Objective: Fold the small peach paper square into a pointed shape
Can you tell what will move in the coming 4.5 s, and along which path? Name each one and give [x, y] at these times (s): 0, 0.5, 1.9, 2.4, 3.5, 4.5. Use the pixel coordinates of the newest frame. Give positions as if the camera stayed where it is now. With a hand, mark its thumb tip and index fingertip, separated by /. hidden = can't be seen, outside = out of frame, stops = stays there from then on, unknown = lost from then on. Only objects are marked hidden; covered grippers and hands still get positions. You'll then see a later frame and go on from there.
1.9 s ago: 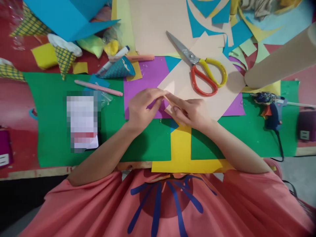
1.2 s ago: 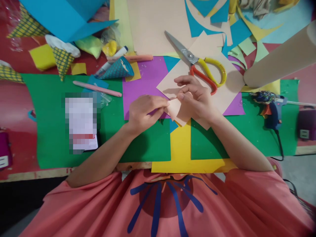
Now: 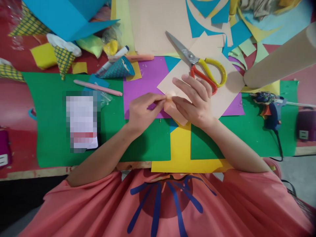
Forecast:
small peach paper square: [169, 101] [172, 97] [171, 98] [173, 96] [174, 108] [166, 105]
left hand: [164, 98]/[166, 99] [160, 101]/[166, 99] [162, 98]/[165, 100] [166, 103]/[168, 101] [175, 106]/[169, 109] [169, 100]/[167, 100]
right hand: [174, 102]/[172, 103] [184, 96]/[174, 88] [180, 99]/[177, 99] [177, 92]/[175, 94] [171, 99]/[177, 102] [174, 96]/[176, 100]

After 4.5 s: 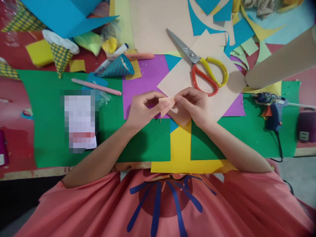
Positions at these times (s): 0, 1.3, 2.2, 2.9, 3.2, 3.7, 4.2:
small peach paper square: [166, 105] [163, 100] [167, 110] [165, 101] [168, 100] [167, 99] [170, 106]
left hand: [169, 100]/[167, 100] [161, 92]/[159, 99] [168, 101]/[163, 110] [163, 93]/[157, 103] [171, 99]/[162, 107] [168, 97]/[160, 107] [166, 104]/[163, 108]
right hand: [174, 96]/[176, 100] [177, 98]/[172, 92] [170, 109]/[173, 112] [172, 104]/[174, 104] [172, 100]/[176, 106] [174, 99]/[177, 105] [172, 105]/[176, 107]

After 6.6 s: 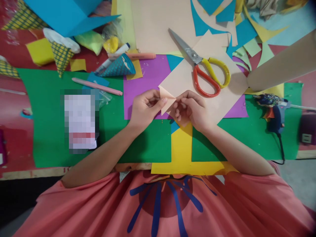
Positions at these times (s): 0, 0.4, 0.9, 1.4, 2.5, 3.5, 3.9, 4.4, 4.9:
small peach paper square: [166, 101] [169, 102] [170, 107] [169, 108] [170, 106] [171, 104] [173, 109] [174, 105] [174, 108]
left hand: [169, 98]/[167, 100] [170, 101]/[172, 100] [169, 102]/[173, 102] [164, 104]/[175, 103] [173, 100]/[171, 104] [179, 105]/[171, 110] [181, 113]/[175, 118] [178, 108]/[177, 114] [177, 116]/[172, 117]
right hand: [178, 99]/[179, 102] [175, 101]/[181, 105] [176, 101]/[182, 104] [177, 96]/[180, 105] [174, 97]/[177, 102] [174, 99]/[178, 107] [176, 103]/[180, 113] [177, 99]/[180, 109] [177, 102]/[183, 112]

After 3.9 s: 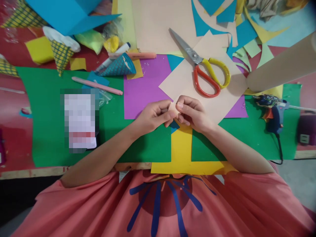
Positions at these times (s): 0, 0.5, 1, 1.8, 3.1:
left hand: [181, 113]/[175, 118] [179, 108]/[177, 114] [178, 116]/[172, 117] [174, 108]/[169, 109] [173, 105]/[166, 109]

